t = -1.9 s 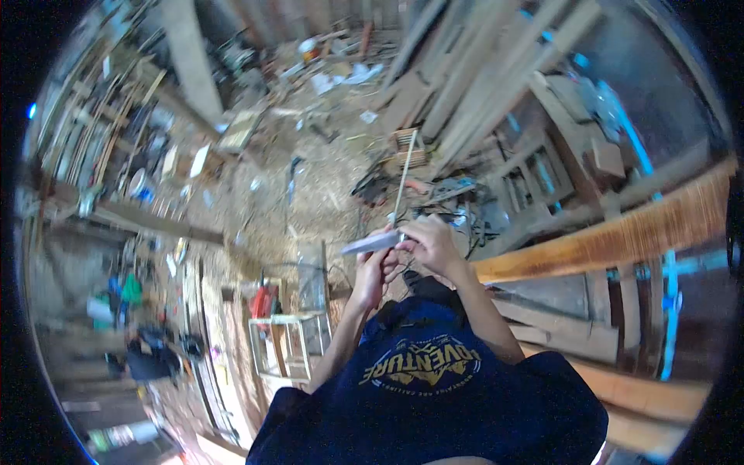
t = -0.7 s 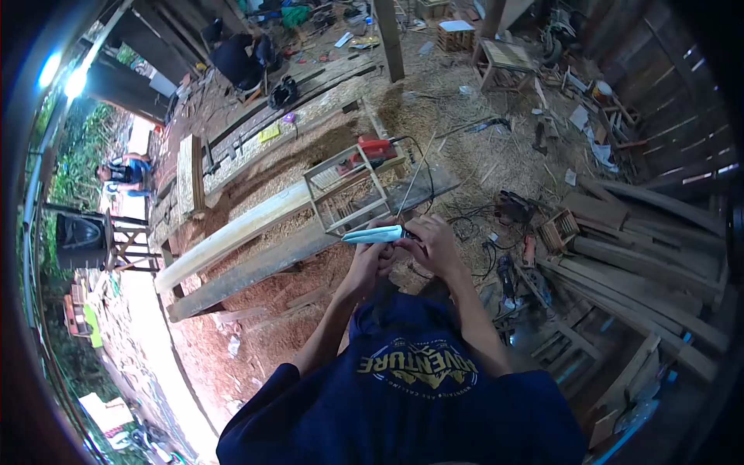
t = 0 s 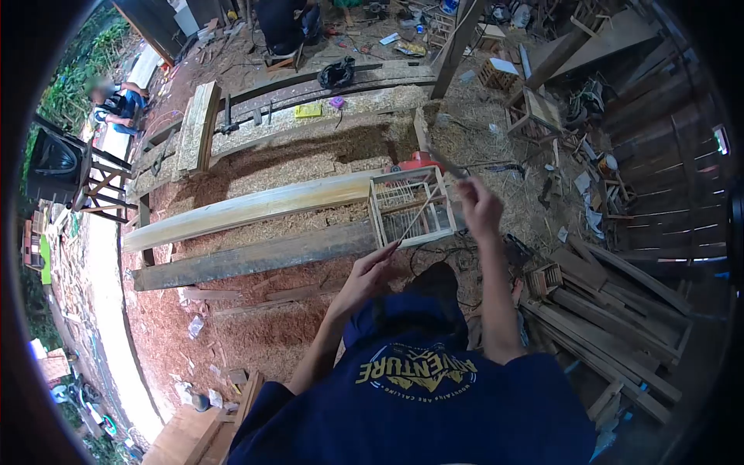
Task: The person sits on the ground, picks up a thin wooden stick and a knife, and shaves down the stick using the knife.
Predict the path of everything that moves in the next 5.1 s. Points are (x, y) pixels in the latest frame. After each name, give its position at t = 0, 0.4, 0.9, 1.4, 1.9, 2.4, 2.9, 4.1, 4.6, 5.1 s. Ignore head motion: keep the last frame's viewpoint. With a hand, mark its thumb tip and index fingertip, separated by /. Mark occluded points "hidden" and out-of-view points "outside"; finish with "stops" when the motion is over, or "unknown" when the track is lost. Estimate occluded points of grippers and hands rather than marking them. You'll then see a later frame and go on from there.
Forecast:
steel-bladed knife: (453, 171) (445, 160) (375, 226) (373, 226) (374, 217) (371, 226) (381, 228) (401, 216) (377, 239) (468, 187)
thin wooden stick: (413, 223) (367, 188) (390, 182) (385, 173) (380, 171) (386, 190) (398, 196) (372, 185) (397, 208) (359, 214)
left hand: (390, 260)/(397, 240) (356, 232)/(367, 228) (370, 223)/(377, 234) (361, 227)/(370, 241) (357, 217)/(357, 235) (366, 230)/(373, 239) (372, 239)/(373, 254) (358, 227)/(364, 245) (376, 249)/(379, 236) (344, 251)/(347, 264)
right hand: (447, 194)/(451, 193) (442, 183)/(443, 186) (385, 235)/(395, 237) (384, 228)/(398, 218) (384, 225)/(398, 225) (379, 230)/(397, 224) (394, 225)/(410, 226) (404, 228)/(417, 232) (382, 247)/(400, 238) (469, 195)/(476, 205)

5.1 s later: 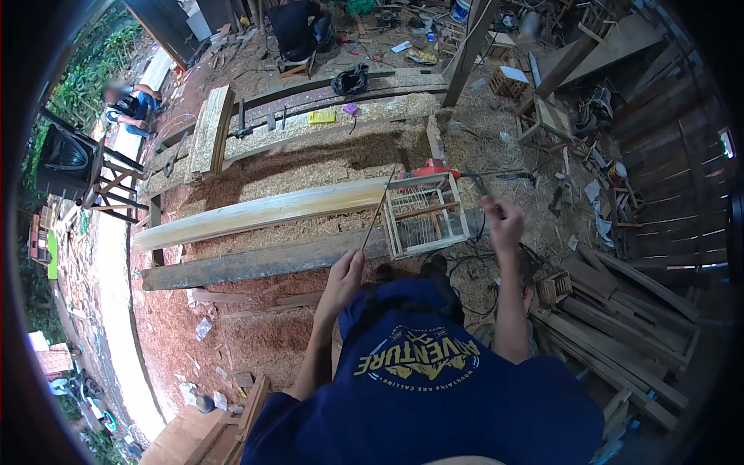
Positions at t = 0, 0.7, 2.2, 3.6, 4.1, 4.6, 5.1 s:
steel-bladed knife: (482, 192) (385, 247) (418, 216) (380, 236) (396, 241) (400, 226) (408, 204)
thin wooden stick: (375, 217) (421, 204) (361, 196) (400, 188) (405, 207) (403, 206) (372, 232)
left hand: (360, 253)/(362, 266) (387, 254)/(396, 250) (372, 227)/(349, 205) (379, 235)/(384, 246) (387, 254)/(392, 260) (381, 250)/(384, 258) (356, 262)/(360, 271)
right hand: (484, 200)/(490, 210) (393, 256)/(411, 244) (414, 232)/(415, 233) (401, 242)/(398, 229) (409, 247)/(412, 237) (420, 232)/(422, 223) (424, 214)/(428, 206)

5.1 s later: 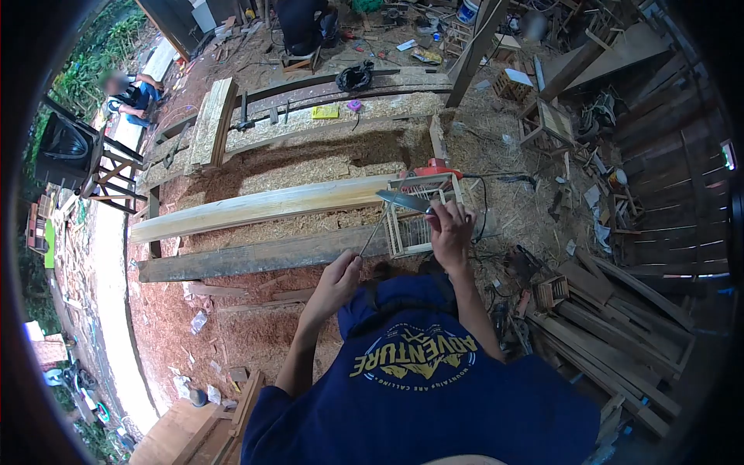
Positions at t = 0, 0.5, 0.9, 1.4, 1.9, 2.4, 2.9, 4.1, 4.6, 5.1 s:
steel-bladed knife: (413, 203) (417, 205) (399, 222) (408, 202) (395, 218) (515, 195) (428, 196) (377, 246) (496, 189) (387, 229)
thin wooden stick: (375, 230) (393, 207) (404, 201) (398, 207) (400, 216) (321, 244) (380, 210) (392, 214) (340, 239) (385, 206)
left hand: (359, 260)/(362, 269) (378, 234)/(381, 236) (382, 232)/(388, 231) (385, 228)/(391, 236) (386, 244)/(383, 253) (319, 267)/(324, 278) (376, 221)/(384, 229) (377, 248)/(380, 260) (333, 263)/(337, 271) (374, 230)/(379, 238)
right hand: (428, 214)/(432, 207) (431, 223)/(434, 214) (416, 236)/(420, 225) (419, 218)/(426, 210) (409, 229)/(423, 218) (503, 209)/(502, 209) (438, 209)/(443, 205) (395, 251)/(400, 235) (500, 205)/(500, 207) (403, 239)/(407, 230)

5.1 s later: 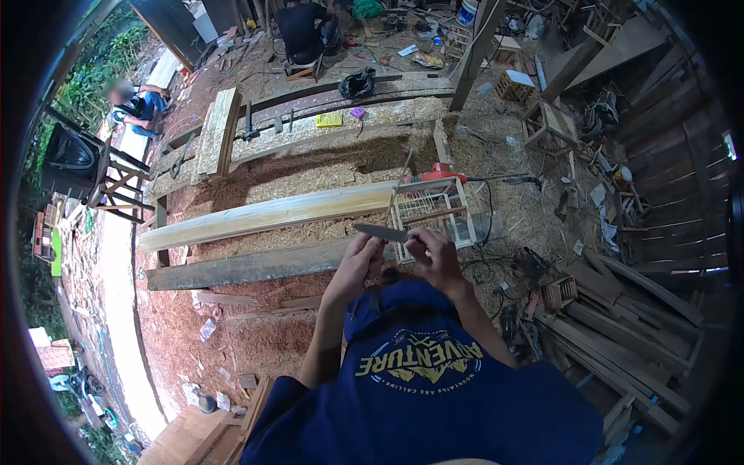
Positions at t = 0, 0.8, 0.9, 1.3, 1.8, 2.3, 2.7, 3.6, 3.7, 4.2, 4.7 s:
steel-bladed knife: (391, 235) (490, 181) (500, 181) (382, 239) (421, 207) (455, 200) (467, 201) (500, 189) (477, 212) (418, 250) (558, 205)
thin wooden stick: (388, 212) (380, 257) (358, 242) (387, 223) (385, 240) (399, 234) (383, 229) (363, 235) (372, 223) (429, 233) (473, 263)
left hand: (378, 236)/(383, 244) (369, 271)/(372, 281) (353, 266)/(357, 276) (374, 242)/(377, 253) (376, 263)/(381, 269) (383, 261)/(388, 267) (376, 249)/(384, 256) (359, 262)/(364, 265) (365, 250)/(372, 253) (424, 254)/(430, 259) (461, 283)/(466, 286)
right hand: (406, 244)/(411, 235) (490, 196)/(492, 200) (500, 195)/(503, 201) (397, 250)/(404, 239) (426, 223)/(433, 219) (468, 203)/(471, 205) (472, 212)/(471, 215) (501, 204)/(500, 210) (484, 220)/(483, 223) (430, 263)/(438, 256) (556, 214)/(555, 216)

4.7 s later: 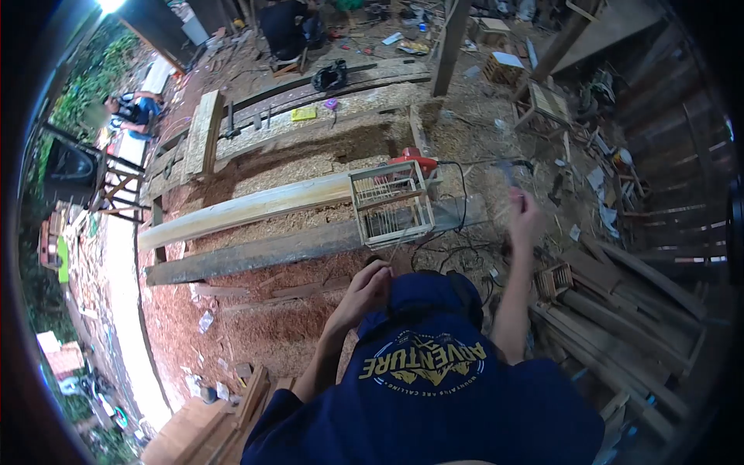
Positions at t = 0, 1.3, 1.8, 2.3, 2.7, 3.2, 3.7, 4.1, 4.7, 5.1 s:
steel-bladed knife: (511, 183) (227, 297) (199, 257) (185, 244) (197, 210) (219, 151) (226, 156) (200, 157) (191, 221) (199, 211)
thin wooden stick: (399, 246) (224, 271) (189, 266) (185, 219) (192, 206) (200, 207) (211, 203) (196, 203) (190, 206) (185, 219)
left hand: (385, 267)/(392, 271) (232, 309)/(239, 312) (194, 295)/(200, 294) (188, 248)/(193, 246) (192, 235)/(198, 238) (195, 230)/(202, 233) (206, 224)/(212, 230) (192, 216)/(202, 218) (188, 220)/(192, 214) (187, 233)/(191, 229)
right hand: (507, 192)/(510, 195) (233, 285)/(240, 274) (200, 257)/(213, 253) (191, 240)/(194, 232) (203, 206)/(208, 199) (219, 164)/(230, 159) (221, 170)/(227, 170) (196, 173)/(201, 179) (193, 221)/(201, 216) (202, 205)/(208, 200)

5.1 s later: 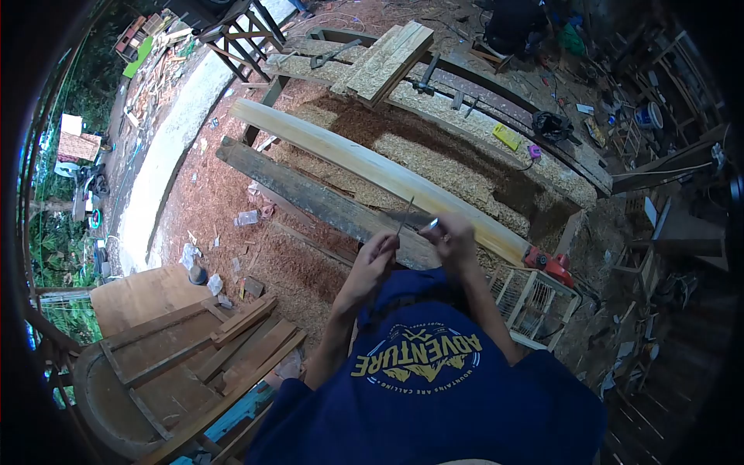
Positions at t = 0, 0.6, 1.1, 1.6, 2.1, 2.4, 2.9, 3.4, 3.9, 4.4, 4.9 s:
steel-bladed knife: (418, 222) (382, 240) (445, 201) (389, 240) (475, 172) (436, 204) (415, 215) (379, 262) (418, 204) (376, 264) (477, 164)
thin wooden stick: (401, 224) (394, 226) (385, 250) (385, 227) (381, 269) (371, 231) (374, 234) (385, 240) (360, 254) (387, 248) (355, 271)
left hand: (396, 250)/(402, 245) (386, 248)/(394, 253) (376, 266)/(380, 274) (378, 247)/(385, 255) (373, 272)/(376, 284) (367, 241)/(377, 249) (373, 249)/(382, 251) (377, 263)/(384, 265) (357, 268)/(365, 274) (379, 269)/(384, 269) (358, 284)/(366, 288)
right hand: (432, 222)/(439, 218) (397, 246)/(403, 239) (448, 210)/(451, 216) (399, 248)/(406, 243) (474, 186)/(478, 196) (445, 216)/(453, 220) (423, 231)/(428, 236) (389, 265)/(393, 252) (431, 215)/(434, 218) (387, 272)/(395, 259) (478, 183)/(481, 186)

